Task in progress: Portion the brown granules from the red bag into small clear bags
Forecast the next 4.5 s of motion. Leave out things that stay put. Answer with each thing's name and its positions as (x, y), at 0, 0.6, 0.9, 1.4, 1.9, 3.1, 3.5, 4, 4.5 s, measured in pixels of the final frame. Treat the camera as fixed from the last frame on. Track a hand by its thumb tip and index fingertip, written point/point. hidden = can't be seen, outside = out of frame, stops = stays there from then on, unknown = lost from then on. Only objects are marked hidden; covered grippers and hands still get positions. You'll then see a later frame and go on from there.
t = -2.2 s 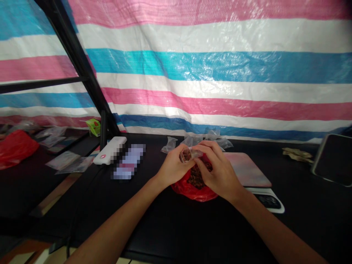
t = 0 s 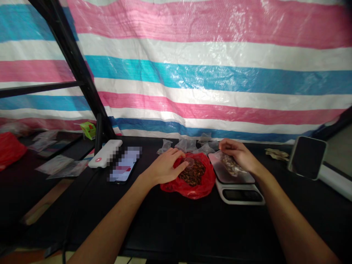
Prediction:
small clear zip bag: (230, 164) (231, 169) (231, 169) (229, 168) (218, 155) (226, 159) (226, 160) (227, 161) (219, 157)
left hand: (187, 163)/(187, 161) (177, 149)/(176, 156) (176, 148)/(175, 156) (172, 147)/(171, 155) stops
right hand: (221, 151)/(221, 150) (234, 136)/(227, 146) (233, 139)/(233, 151) (220, 155)/(226, 153) (213, 158)/(211, 146) (222, 165)/(214, 149) (225, 167)/(215, 150) (225, 170)/(215, 151) (216, 162)/(209, 156)

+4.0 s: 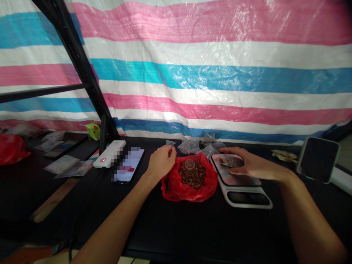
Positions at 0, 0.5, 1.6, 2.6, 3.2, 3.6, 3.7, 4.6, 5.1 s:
small clear zip bag: (232, 162) (223, 158) (231, 163) (232, 161) (210, 151) (191, 157) stops
left hand: (174, 149)/(174, 156) (174, 149)/(173, 157) (173, 148)/(172, 157) (175, 147)/(175, 156) (202, 169)/(198, 155) (192, 157)/(198, 153) (191, 156)/(197, 152) (188, 149)/(190, 158) (187, 148)/(190, 155)
right hand: (230, 171)/(219, 151) (220, 163)/(214, 157) (229, 170)/(218, 151) (225, 168)/(220, 159) (212, 146)/(219, 152) (198, 158)/(194, 148) (198, 156)/(195, 151) (198, 153)/(201, 142) (197, 154)/(203, 141)

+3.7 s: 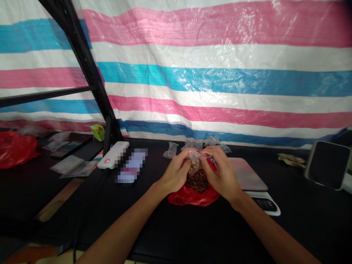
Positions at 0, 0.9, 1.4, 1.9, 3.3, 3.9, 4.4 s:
left hand: (195, 159)/(201, 154) (192, 152)/(194, 160) (191, 151)/(194, 158) (191, 151)/(195, 158) (195, 155)/(195, 157) (198, 156)/(195, 156) (199, 157)/(196, 157)
right hand: (202, 159)/(199, 154) (202, 156)/(205, 144) (201, 156)/(207, 144) (203, 157)/(207, 147) (202, 156)/(206, 147) (203, 155)/(208, 147) (204, 155)/(210, 150)

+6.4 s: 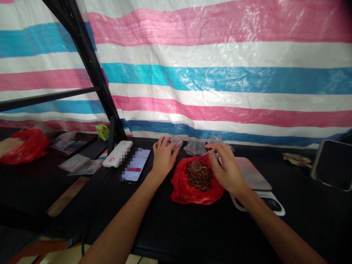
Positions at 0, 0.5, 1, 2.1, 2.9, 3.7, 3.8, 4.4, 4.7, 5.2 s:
small clear plastic scoop cup: (196, 166) (196, 166) hidden (204, 157) (211, 170) (203, 169) (204, 170) (202, 168) (204, 160) (202, 158)
small clear zip bag: (176, 143) (175, 133) (193, 161) (182, 158) (179, 156) (184, 152) (184, 152) (185, 149) (183, 149) (191, 159)
left hand: (178, 148)/(178, 145) (175, 138)/(176, 137) (203, 167)/(199, 160) (191, 170)/(182, 163) (195, 178)/(184, 161) (191, 163)/(192, 155) (188, 163)/(190, 154) (194, 156)/(192, 155) (184, 151)/(183, 149) (193, 165)/(193, 156)
right hand: (210, 153)/(205, 148) (197, 166)/(200, 162) (202, 163)/(198, 159) (202, 163)/(201, 147) (210, 175)/(200, 157) (203, 172)/(197, 166) (205, 170)/(197, 165) (200, 170)/(195, 165) (200, 165)/(198, 157) (202, 162)/(198, 153)

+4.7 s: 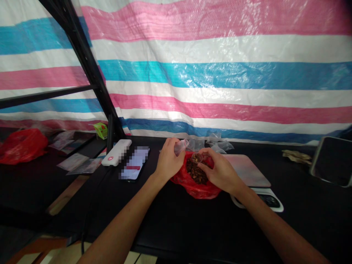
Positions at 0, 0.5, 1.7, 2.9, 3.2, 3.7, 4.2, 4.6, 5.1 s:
small clear plastic scoop cup: (202, 158) (201, 156) (198, 155) (204, 156) (200, 164) (203, 171) (196, 170) (195, 167) (195, 161)
small clear zip bag: (181, 147) (190, 157) (190, 157) (169, 139) (175, 153) (175, 152) (175, 152) (174, 153) (178, 150)
left hand: (183, 149)/(181, 147) (192, 163)/(192, 154) (202, 163)/(199, 150) (178, 136)/(174, 138) (185, 158)/(180, 160) unknown
right hand: (199, 163)/(197, 155) (201, 160)/(197, 151) (199, 161)/(198, 152) (207, 160)/(203, 154) (206, 167)/(201, 163) (205, 172)/(203, 169) (199, 174)/(197, 169) (196, 172)/(192, 163) (197, 165)/(194, 157)

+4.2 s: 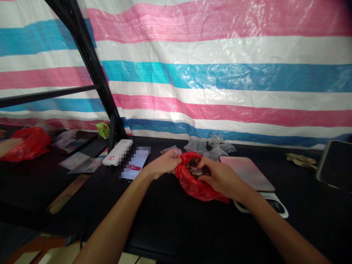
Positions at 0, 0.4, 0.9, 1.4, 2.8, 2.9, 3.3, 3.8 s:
small clear plastic scoop cup: (197, 172) (197, 168) (196, 163) (198, 159) (199, 171) (199, 171) (204, 169) (200, 162)
small clear zip bag: (176, 153) (176, 153) (180, 150) (189, 161) (181, 158) (180, 158) (180, 157) (190, 164)
left hand: (185, 162)/(186, 165) (188, 163)/(187, 164) (185, 153)/(184, 153) (200, 166)/(194, 161) (188, 171)/(186, 161) (188, 169)/(188, 163) (193, 158)/(187, 163) (199, 169)/(193, 167)
right hand: (201, 176)/(199, 171) (197, 174)/(194, 164) (198, 167)/(196, 159) (203, 162)/(193, 153) (201, 177)/(195, 171) (200, 176)/(195, 171) (200, 174)/(197, 168) (201, 166)/(196, 157)

